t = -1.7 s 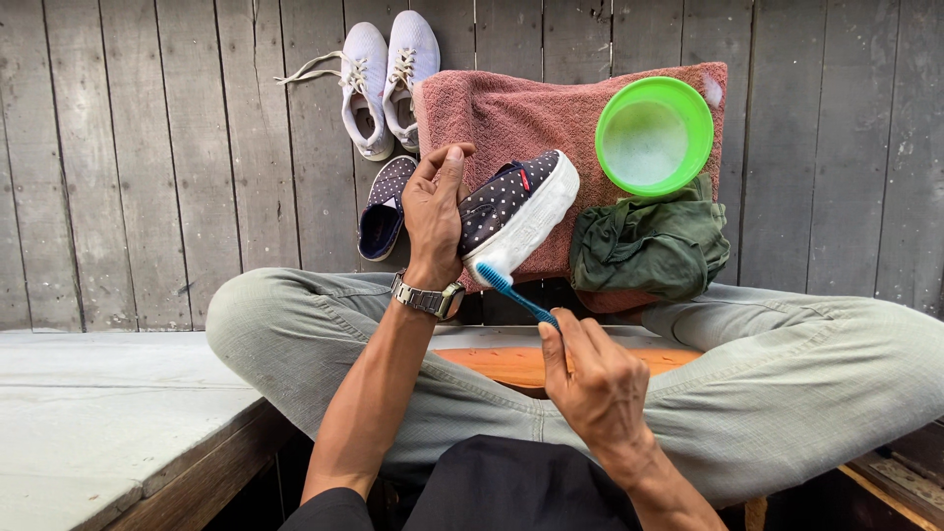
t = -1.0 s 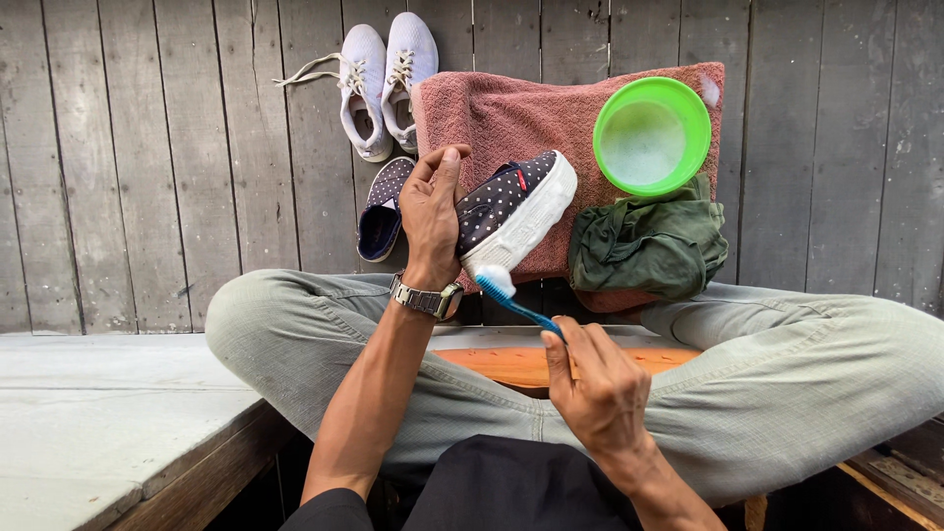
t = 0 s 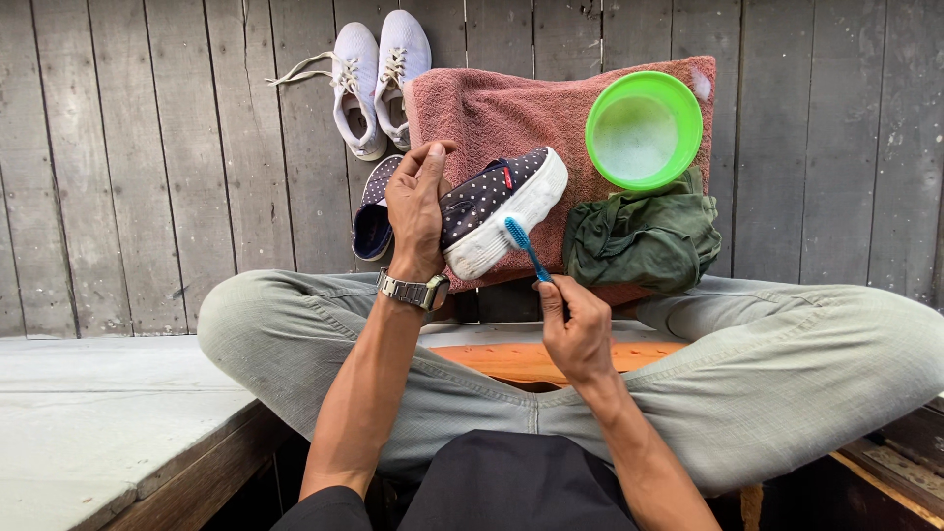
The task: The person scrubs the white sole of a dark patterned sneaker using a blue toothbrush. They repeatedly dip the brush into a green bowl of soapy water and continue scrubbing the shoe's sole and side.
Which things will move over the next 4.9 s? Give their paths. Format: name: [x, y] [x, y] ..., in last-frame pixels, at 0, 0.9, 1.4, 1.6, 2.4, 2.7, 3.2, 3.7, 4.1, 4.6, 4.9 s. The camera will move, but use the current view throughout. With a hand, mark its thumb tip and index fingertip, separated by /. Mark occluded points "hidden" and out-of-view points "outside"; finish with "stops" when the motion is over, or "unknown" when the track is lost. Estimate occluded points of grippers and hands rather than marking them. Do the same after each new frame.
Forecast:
dark polka-dot sneaker with white sole: [501, 211] [498, 205] [498, 205] [496, 206] [496, 205] [490, 204] [489, 204] [488, 203] stops
blue toothbrush: [531, 255] [524, 252] [543, 238] [528, 246] [526, 248] [523, 247] [555, 223] [554, 225] [596, 215] [578, 205] [562, 210]
right hand: [548, 282]/[535, 284] [538, 279]/[529, 284] [554, 261]/[545, 267] [540, 268]/[535, 276] [540, 268]/[533, 271] [534, 266]/[531, 266] [561, 248]/[551, 245] [564, 246]/[560, 247] [600, 244]/[583, 241] [590, 225]/[587, 241] [577, 226]/[579, 249]

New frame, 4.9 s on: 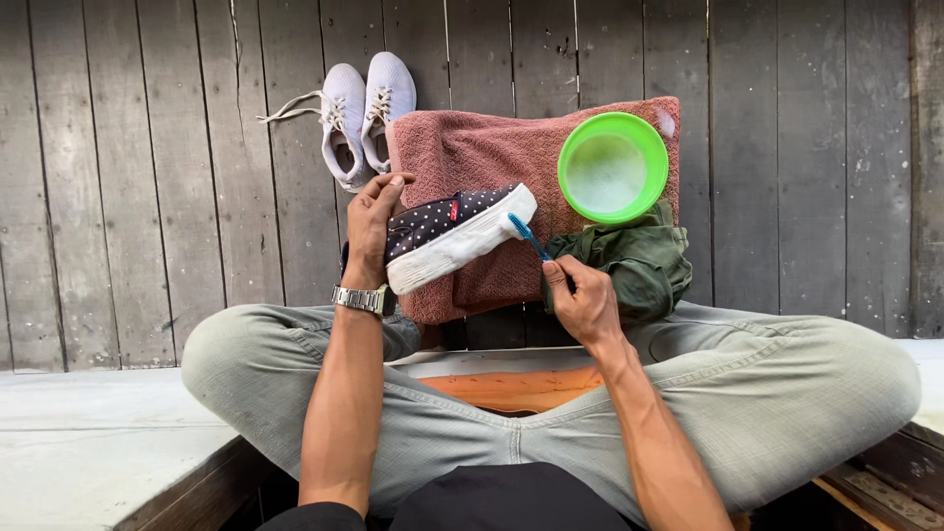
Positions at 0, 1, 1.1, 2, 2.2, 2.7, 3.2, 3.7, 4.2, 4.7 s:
blue toothbrush: [537, 245] [550, 228] [538, 242] [550, 229] stops
right hand: [551, 260]/[554, 281] [563, 249]/[563, 273] [546, 258]/[552, 278] [562, 249]/[554, 270] [571, 245]/[558, 269] [573, 245]/[562, 270] [578, 243]/[564, 264] [562, 246]/[560, 269] [570, 242]/[564, 272] [570, 241]/[565, 272]

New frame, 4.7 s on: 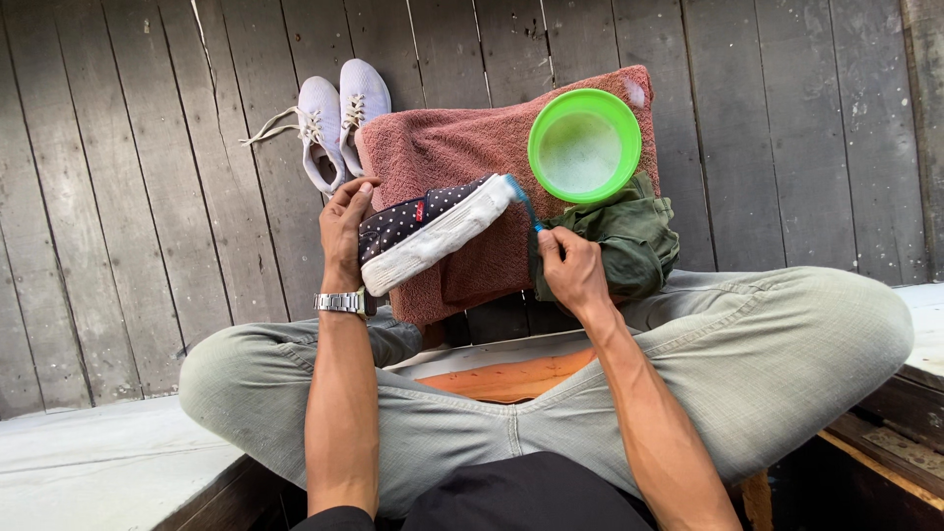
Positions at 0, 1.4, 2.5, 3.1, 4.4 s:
blue toothbrush: [531, 212] [529, 212] [522, 221] [518, 225] [510, 229]
right hand: [547, 225]/[546, 257] [546, 233]/[545, 255] [543, 242]/[540, 263] [538, 253]/[537, 267] [525, 255]/[525, 271]

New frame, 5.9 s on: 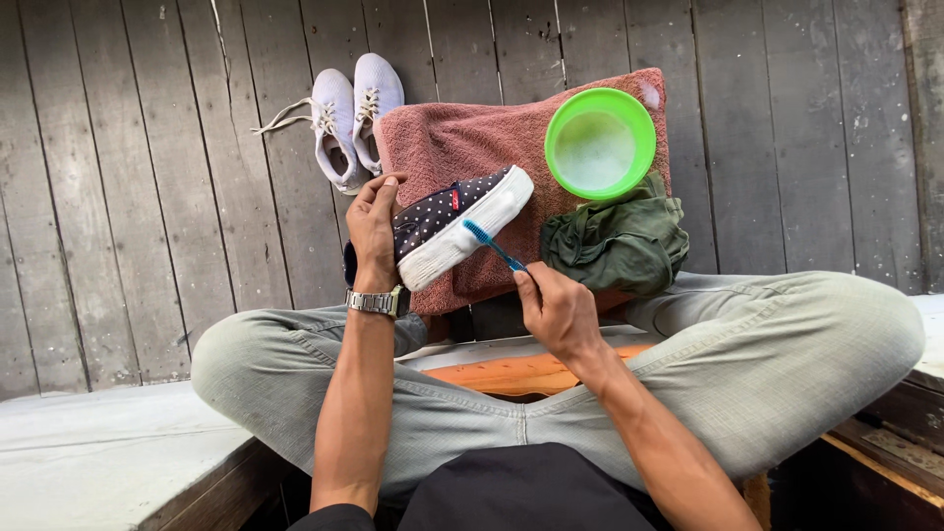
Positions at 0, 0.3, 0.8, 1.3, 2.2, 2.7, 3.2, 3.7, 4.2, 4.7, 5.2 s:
blue toothbrush: [500, 252] [507, 248] [523, 238] [483, 291] [508, 271] [479, 306] [505, 282] [480, 311] [497, 285] [496, 272] [496, 271]
left hand: [395, 183]/[403, 176] [393, 184]/[401, 177] [399, 183]/[408, 178] [406, 188]/[415, 181] [409, 188]/[417, 178] [412, 188]/[420, 178] [412, 188]/[420, 178] [411, 184]/[421, 180] [411, 188]/[419, 179] stops
right hand: [520, 276]/[526, 285] [525, 271]/[531, 285] [544, 263]/[539, 282] [506, 315]/[509, 325] [529, 299]/[532, 300] [502, 327]/[510, 323] [529, 310]/[538, 306] [501, 337]/[513, 324] [518, 310]/[518, 307] [518, 298]/[517, 301] [515, 299]/[514, 306]

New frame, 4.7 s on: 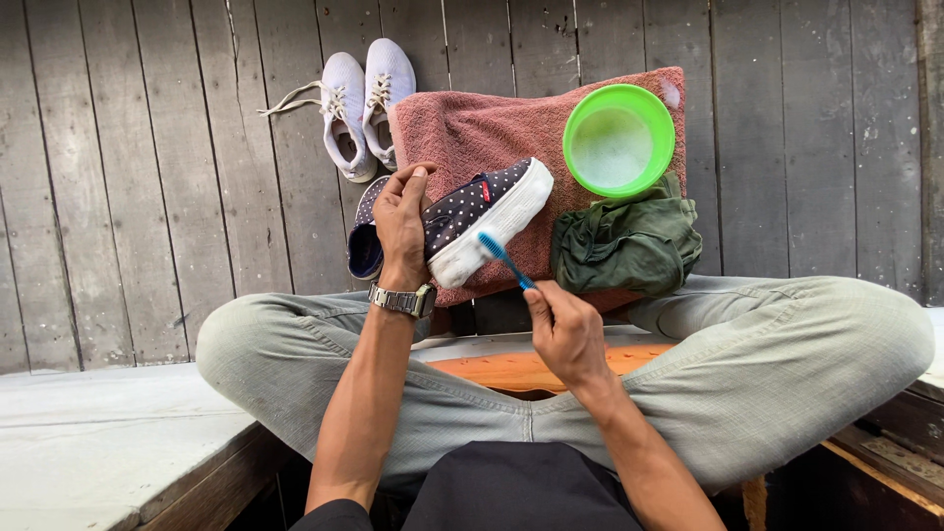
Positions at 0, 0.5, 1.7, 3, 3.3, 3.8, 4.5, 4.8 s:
blue toothbrush: [510, 265] [510, 264] [519, 256] [522, 249] [520, 247] [539, 228] [524, 237] [519, 235]
right hand: [532, 292]/[529, 296] [529, 294]/[527, 301] [536, 282]/[537, 292] [538, 276]/[535, 283] [537, 272]/[537, 282] [552, 253]/[551, 263] [541, 256]/[536, 267] [535, 253]/[537, 263]

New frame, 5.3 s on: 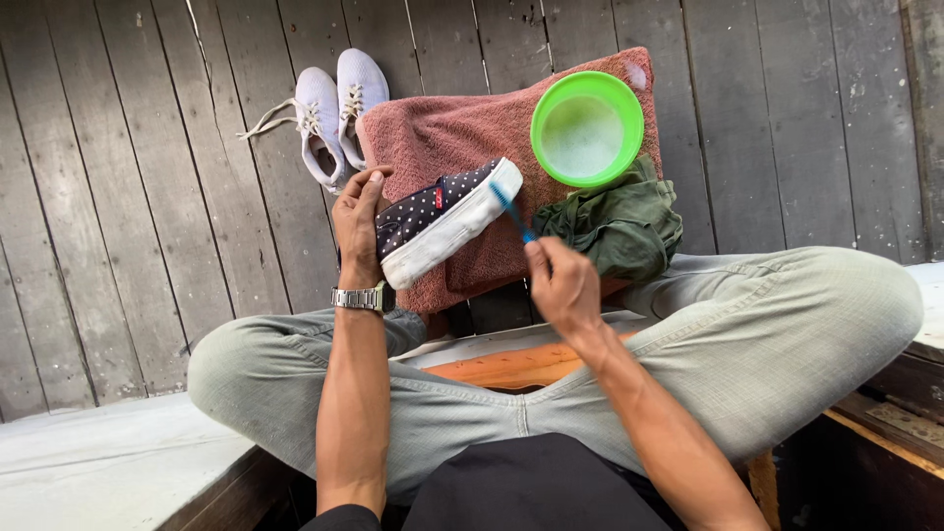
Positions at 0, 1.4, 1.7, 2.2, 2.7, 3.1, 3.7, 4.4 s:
blue toothbrush: [516, 218] [532, 205] [535, 203] [538, 198] [540, 200] [523, 207] stops
right hand: [533, 244]/[531, 260] [547, 224]/[542, 235] [553, 225]/[548, 238] [556, 213]/[546, 237] [558, 216]/[552, 240] [538, 226]/[539, 246] [547, 219]/[545, 241] [540, 221]/[534, 240]

